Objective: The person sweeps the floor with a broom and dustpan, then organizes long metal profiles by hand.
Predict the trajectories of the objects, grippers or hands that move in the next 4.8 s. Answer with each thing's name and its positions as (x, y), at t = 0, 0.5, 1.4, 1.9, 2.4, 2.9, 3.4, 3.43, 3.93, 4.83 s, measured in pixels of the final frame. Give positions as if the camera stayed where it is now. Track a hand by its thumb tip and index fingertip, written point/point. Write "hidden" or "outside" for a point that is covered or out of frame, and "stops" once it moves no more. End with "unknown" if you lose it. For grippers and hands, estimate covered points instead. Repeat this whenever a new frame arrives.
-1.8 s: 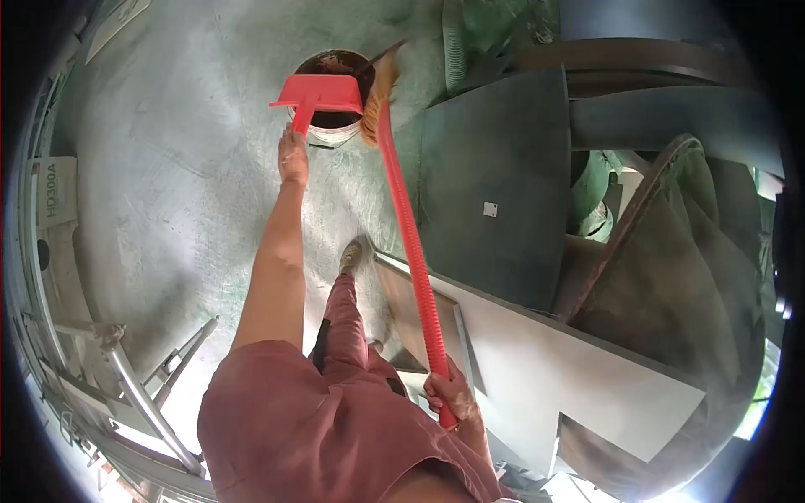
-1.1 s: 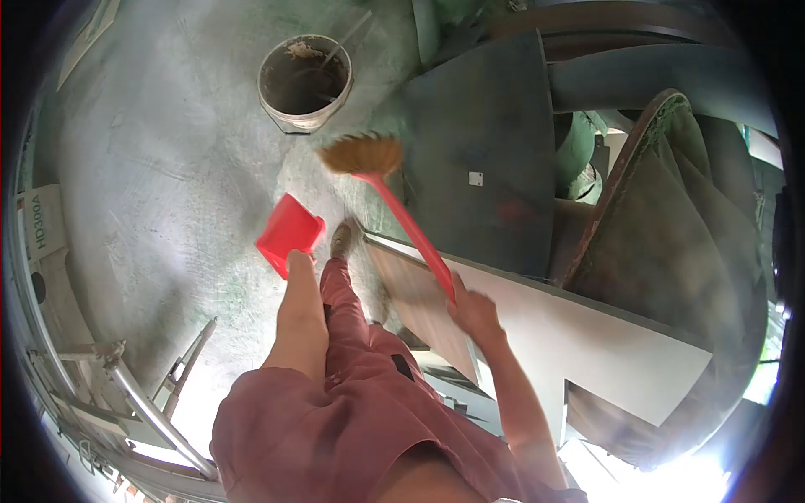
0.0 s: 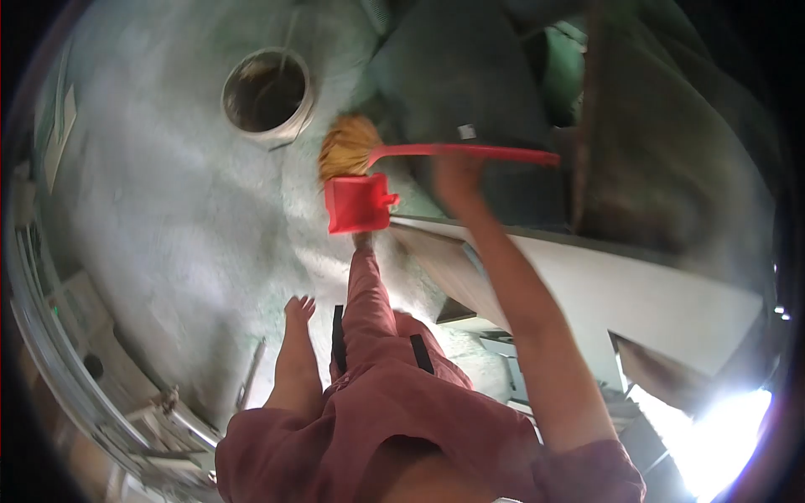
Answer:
left hand: (296, 294)/(299, 293) (382, 235)/(380, 247) (500, 414)/(495, 408) (483, 445)/(482, 438) (459, 464)/(461, 458) (430, 479)/(431, 474) outside/(391, 499) outside/(391, 500) outside outside
right hand: (444, 168)/(442, 155) (453, 399)/(454, 398) (393, 438)/(392, 435) (387, 446)/(388, 443) (401, 454)/(396, 450) (378, 487)/(374, 483) (375, 491)/(373, 487) (376, 492)/(375, 488) (357, 498)/(356, 494) outside

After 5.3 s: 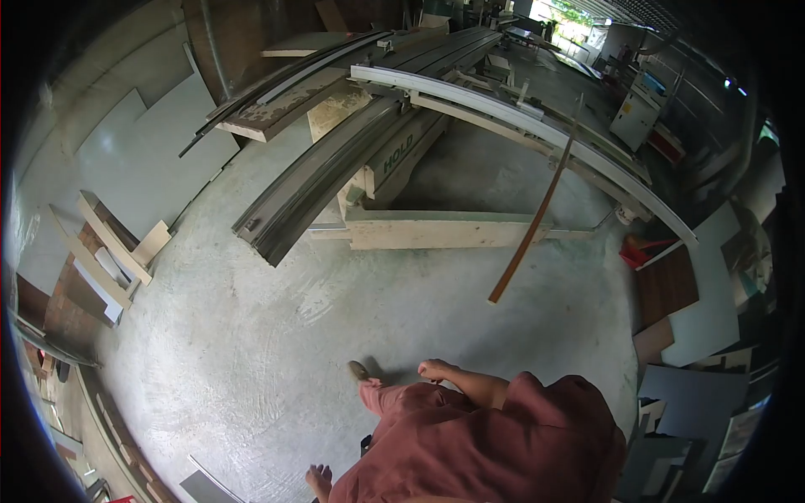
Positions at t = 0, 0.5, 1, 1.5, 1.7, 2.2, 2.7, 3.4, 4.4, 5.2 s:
long dark metal profile: hidden hidden hidden hidden hidden (210, 82) (206, 79) (208, 78) (178, 87) (173, 108)
right hand: (425, 374)/(420, 373) (346, 332)/(347, 334) (236, 314)/(237, 315) (193, 284)/(195, 285) (192, 273)/(193, 273) (180, 167)/(189, 167) (193, 129)/(203, 136) (199, 125)/(203, 133) (167, 154)/(167, 158) (137, 250)/(138, 258)

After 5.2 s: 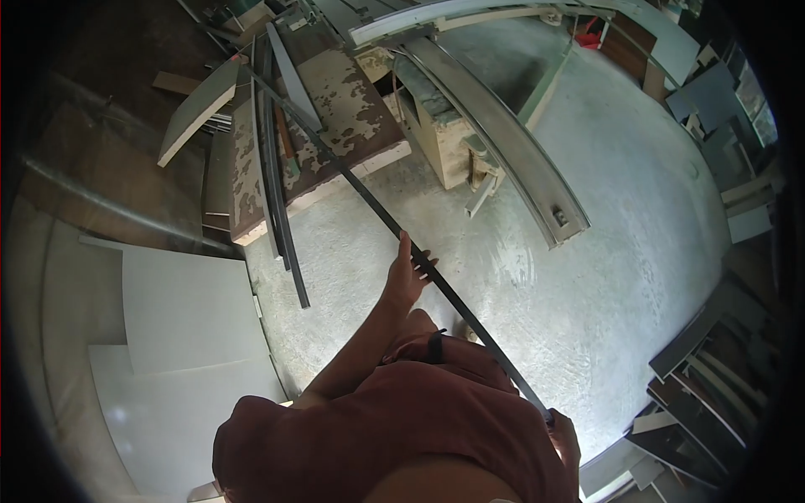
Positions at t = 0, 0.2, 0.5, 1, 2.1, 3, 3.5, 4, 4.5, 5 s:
long dark metal profile: (352, 180) (375, 173) (398, 161) (415, 156) (422, 132) (361, 87) (353, 62) (366, 19) (351, 7) (335, 16)
left hand: (402, 234)/(417, 246) (428, 252)/(444, 261) (452, 272)/(466, 278) (462, 281)/(471, 288) (430, 161)/(432, 175) (381, 82)/(384, 96) (366, 57)/(367, 73) (353, 46)/(355, 57) (398, 97)/(404, 103) (378, 79)/(385, 81)
right hand: (537, 421)/(545, 421) (546, 434)/(552, 435) (535, 457)/(541, 458) (512, 472)/(517, 475) (507, 384)/(499, 392) (431, 274)/(438, 280) (407, 191)/(408, 199) (436, 102)/(430, 110) (405, 78)/(401, 89) (376, 77)/(376, 84)

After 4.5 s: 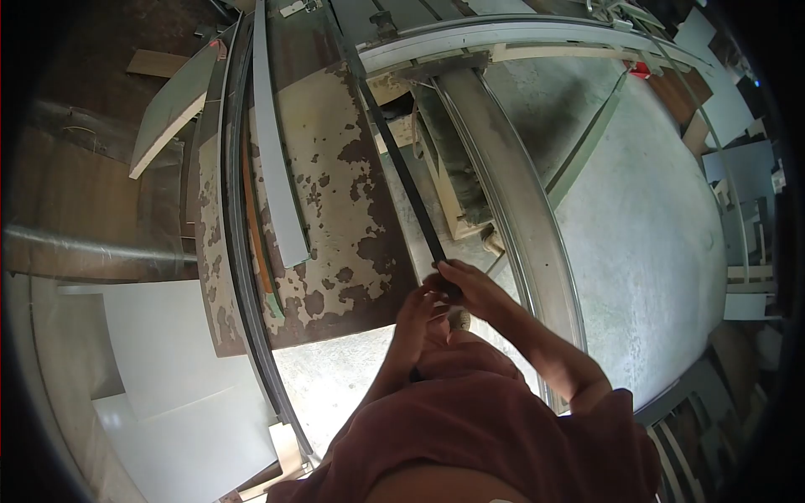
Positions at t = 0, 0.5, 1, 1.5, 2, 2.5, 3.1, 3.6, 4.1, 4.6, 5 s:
long dark metal profile: (357, 73) (327, 69) (342, 58) (335, 34) (335, 15) (338, 9) outside outside outside (306, 5) outside
left hand: (427, 294)/(434, 285) (398, 231)/(409, 225) (387, 168)/(396, 170) (349, 88)/(362, 92) (335, 67)/(356, 77) (320, 55)/(345, 65) (305, 83)/(330, 89) (244, 242)/(268, 229) (280, 304)/(297, 290) (289, 332)/(303, 322) (294, 310)/(309, 299)
right hand: (446, 263)/(433, 269) (393, 202)/(392, 207) (380, 153)/(379, 160) (349, 85)/(351, 96) (342, 66)/(348, 60) (332, 56)/(340, 45) outside/(360, 2) (471, 7)/(477, 3) (326, 89)/(347, 77) (324, 48)/(328, 53) (414, 21)/(430, 28)

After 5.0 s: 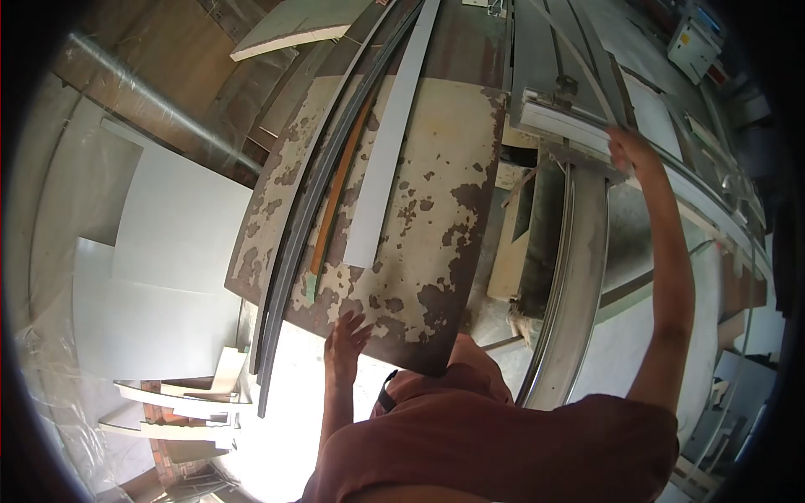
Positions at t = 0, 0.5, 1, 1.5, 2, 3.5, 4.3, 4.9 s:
long dark metal profile: (576, 53) (603, 207) (606, 256) (617, 274) (605, 228) (266, 203) (260, 195) (260, 195)
long dark metal profile: (307, 157) (307, 157) (307, 157) (307, 157) (307, 157) (307, 157) (276, 212) (267, 225)
left hand: (338, 322)/(353, 313) (538, 286)/(537, 278) (589, 369)/(580, 359) (589, 374)/(580, 368) (571, 340)/(582, 351) (254, 321)/(251, 310) (262, 328)/(259, 324) (251, 331)/(257, 341)
right hand: (608, 128)/(616, 147) (573, 419)/(577, 405) (518, 488)/(529, 483) (509, 487)/(522, 483) (492, 474)/(504, 467) (279, 391)/(284, 373) (372, 389)/(368, 381) (359, 404)/(356, 397)

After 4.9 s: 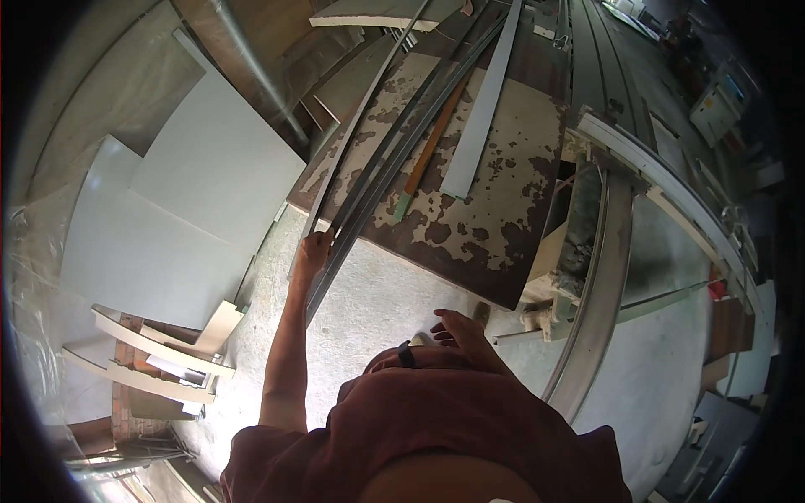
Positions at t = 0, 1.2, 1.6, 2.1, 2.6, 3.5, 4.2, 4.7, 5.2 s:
long dark metal profile: (392, 128) (386, 228) (372, 348) (362, 451) outside outside outside outside (451, 494)
left hand: (331, 231)/(330, 247) (326, 434)/(319, 436) outside outside outside outside outside outside outside
right hand: (449, 316)/(438, 315) (345, 322)/(341, 327) (327, 440)/(330, 426) outside/(319, 499) outside outside outside outside outside/(382, 499)

